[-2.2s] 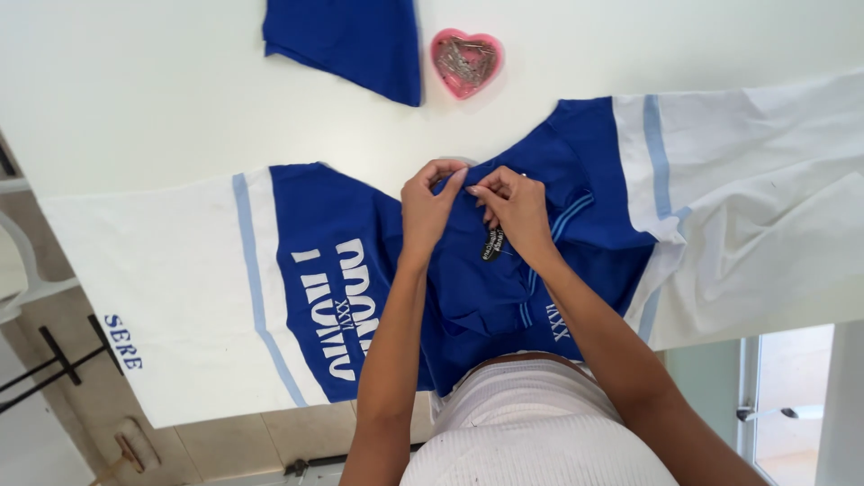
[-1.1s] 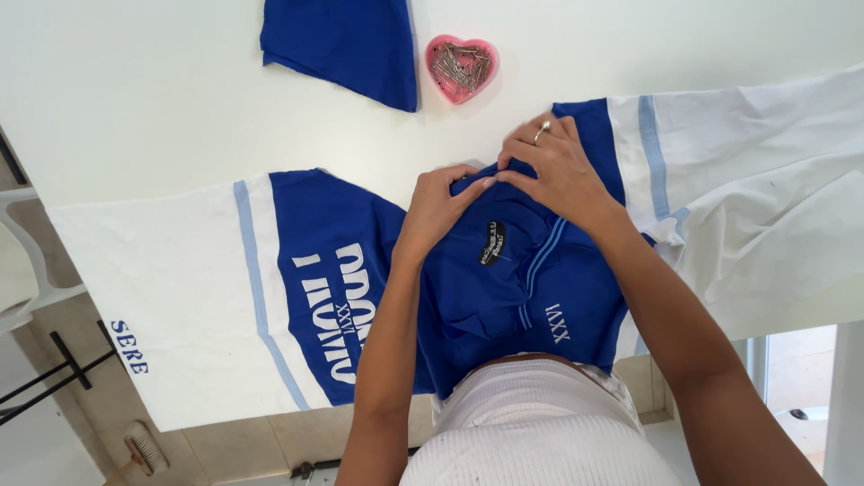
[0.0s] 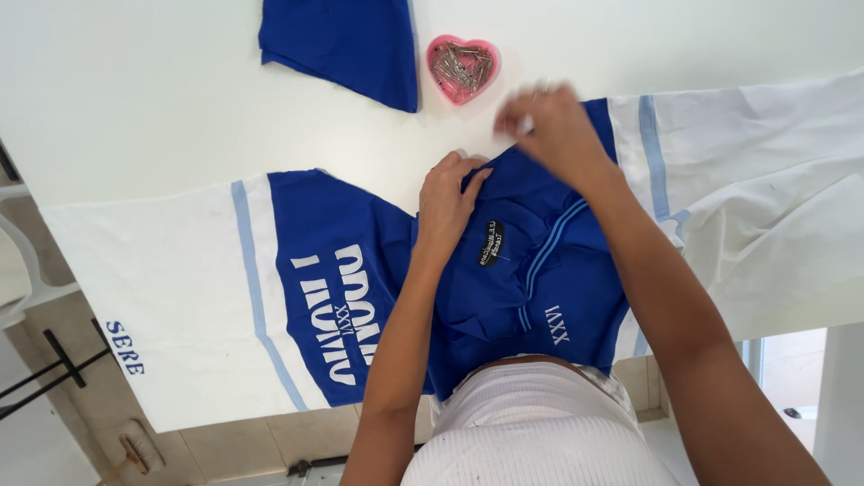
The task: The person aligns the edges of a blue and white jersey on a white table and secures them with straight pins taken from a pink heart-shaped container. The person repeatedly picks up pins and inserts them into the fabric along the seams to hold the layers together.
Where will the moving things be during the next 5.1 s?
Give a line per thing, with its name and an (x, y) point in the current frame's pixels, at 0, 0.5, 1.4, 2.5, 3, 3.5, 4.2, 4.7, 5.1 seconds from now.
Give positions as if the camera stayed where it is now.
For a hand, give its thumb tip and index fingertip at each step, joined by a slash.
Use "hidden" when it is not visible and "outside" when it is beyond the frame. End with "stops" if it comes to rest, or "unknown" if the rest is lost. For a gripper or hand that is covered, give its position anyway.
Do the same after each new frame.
straight pin: hidden hidden hidden hidden (593, 124) (495, 180) (489, 183) (489, 184) hidden
right hand: (506, 129)/(500, 131) (469, 69)/(474, 65) (461, 78)/(465, 72) (478, 82)/(482, 67) (596, 128)/(606, 126) (498, 189)/(502, 189) (494, 189)/(498, 190) (493, 187)/(496, 190) (513, 178)/(514, 151)

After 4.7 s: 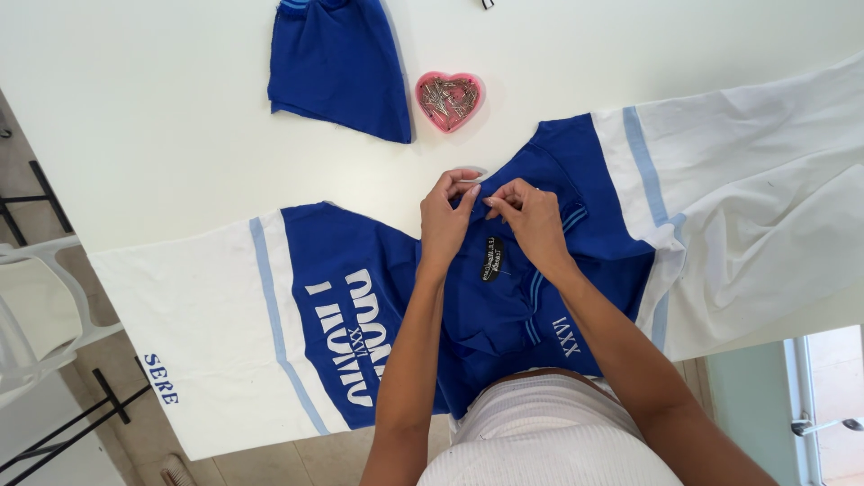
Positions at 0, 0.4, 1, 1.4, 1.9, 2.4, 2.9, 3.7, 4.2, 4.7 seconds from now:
left hand: (478, 187)/(478, 174) (494, 187)/(483, 175) (499, 189)/(496, 179) (494, 188)/(492, 182) (511, 182)/(494, 172) (509, 179)/(502, 183) (503, 178)/(502, 177) stops
right hand: (488, 201)/(491, 203) (506, 191)/(504, 165) (502, 191)/(513, 176) (505, 173)/(513, 158) (506, 171)/(517, 164) (505, 171)/(511, 160) (504, 173)/(513, 166) (453, 100)/(454, 101) (464, 97)/(451, 85) (507, 187)/(508, 179)

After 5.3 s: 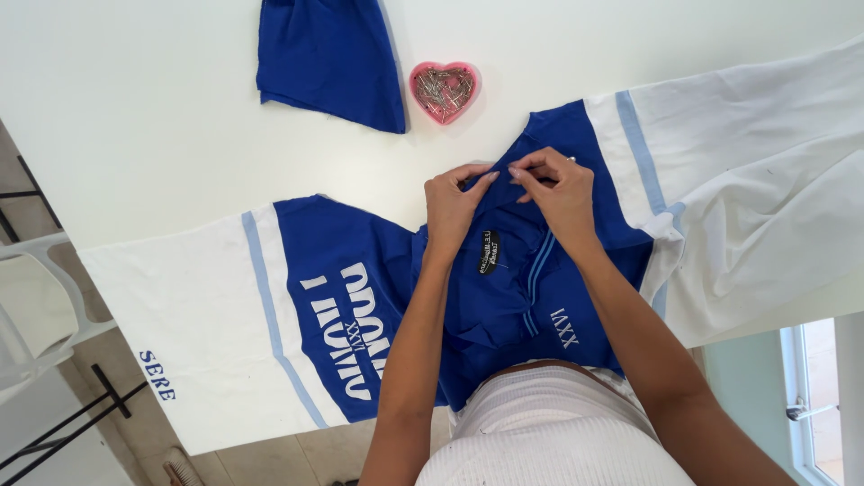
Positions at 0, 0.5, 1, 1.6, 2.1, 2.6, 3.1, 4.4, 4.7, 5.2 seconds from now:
straight pin: (510, 178) (491, 180) (499, 178) (498, 179) (499, 180) hidden hidden hidden hidden hidden
left hand: (497, 171)/(496, 165) (496, 172)/(495, 163) (495, 170)/(495, 162) (499, 171)/(498, 165) (496, 171)/(482, 157) (506, 161)/(498, 146) (519, 157)/(507, 161) (509, 158)/(509, 156) (510, 157)/(509, 155) (508, 163)/(503, 163)
right hand: (511, 171)/(516, 168) (494, 183)/(502, 182) (503, 184)/(507, 187) (505, 182)/(505, 186) (503, 184)/(508, 188) (525, 155)/(539, 120) (528, 141)/(538, 130) (448, 87)/(443, 88) (447, 80)/(446, 80) (442, 91)/(439, 91)

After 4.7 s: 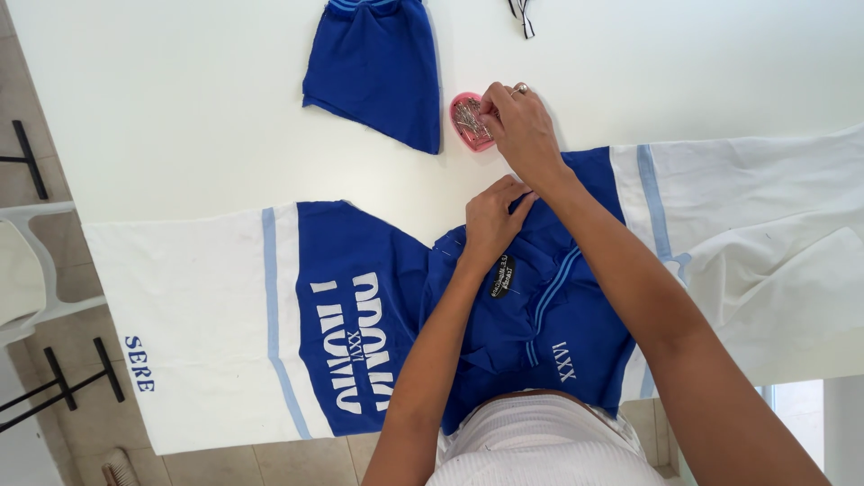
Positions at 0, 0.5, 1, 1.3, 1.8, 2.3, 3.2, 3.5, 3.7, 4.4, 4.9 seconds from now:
blue and white jersey: (471, 312) (471, 313) (470, 311) (471, 312) (474, 313) (484, 316) stops
straight pin: hidden hidden hidden hidden (556, 122) (541, 191) (542, 198) (542, 199) (542, 197) hidden hidden
left hand: (535, 192)/(533, 190) (529, 197)/(524, 196) (533, 190)/(535, 184) (533, 193)/(535, 188) (539, 192)/(538, 185) (535, 186)/(538, 181) (539, 187)/(542, 182) (537, 187)/(537, 176) (540, 189)/(538, 178) (561, 183)/(558, 160) (556, 181)/(560, 158)
right hand: (486, 113)/(487, 113) (479, 121)/(476, 122) (480, 125)/(482, 109) (482, 121)/(478, 114) (566, 117)/(577, 124) (547, 197)/(546, 189) (542, 204)/(565, 196) (545, 202)/(573, 199) (545, 202)/(573, 206) (563, 177)/(570, 171) (569, 173)/(568, 158)

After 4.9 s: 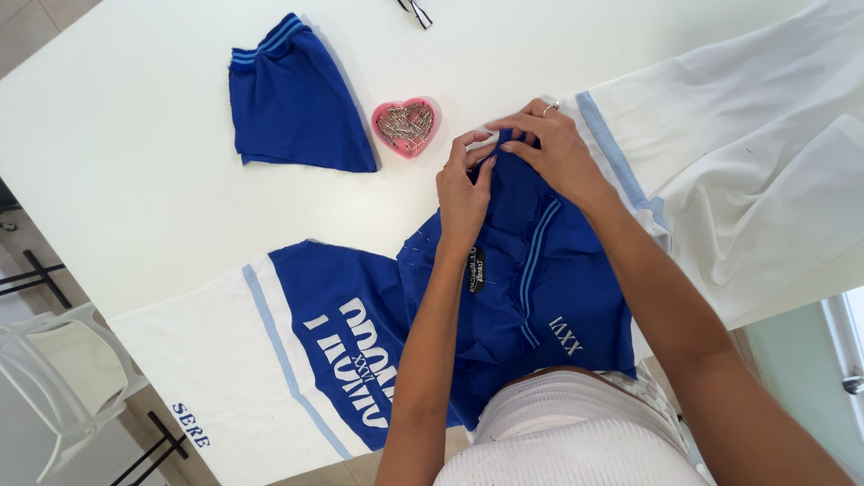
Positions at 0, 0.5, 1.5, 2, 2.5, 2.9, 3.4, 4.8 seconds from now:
blue and white jersey: (463, 309) (455, 307) (474, 293) (464, 301) (456, 298) (461, 299) stops
straight pin: hidden hidden hidden hidden (576, 136) (520, 153) (511, 151) (504, 163)
left hand: (494, 159)/(488, 136) (506, 147)/(505, 137) (511, 148)/(503, 149) (504, 152)/(498, 156) (507, 140)/(504, 135) (510, 144)/(504, 138) (506, 141)/(502, 134) (508, 150)/(502, 137)
right hand: (504, 147)/(497, 133) (499, 143)/(503, 130) (414, 119)/(416, 113) (424, 116)/(412, 106) (582, 138)/(583, 135) (525, 157)/(533, 154) (512, 161)/(515, 167) (508, 167)/(518, 170)

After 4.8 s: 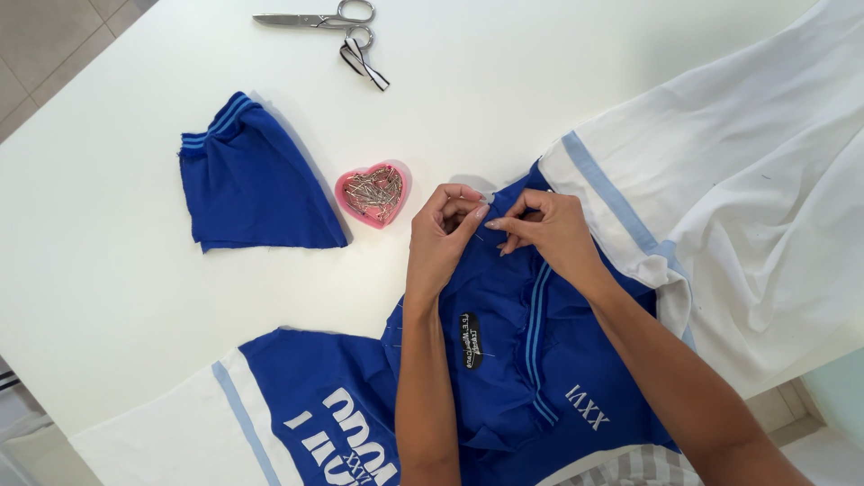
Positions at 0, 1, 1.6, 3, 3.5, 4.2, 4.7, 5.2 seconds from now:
blue and white jersey: (456, 392) (455, 383) (458, 383) (441, 466) (422, 474) (385, 471) (372, 475) (369, 474)
left hand: (488, 208)/(480, 195) (410, 422)/(371, 406) (480, 422)/(466, 383) outside (365, 471)/(348, 451) (296, 385)/(290, 376) (371, 387)/(340, 342) (379, 375)/(362, 377)
right hand: (491, 226)/(503, 227) (575, 277)/(573, 231) (570, 351)/(621, 321) (700, 354)/(717, 343) (462, 428)/(461, 402) (413, 387)/(414, 392) (396, 372)/(394, 372) (395, 364)/(402, 365)

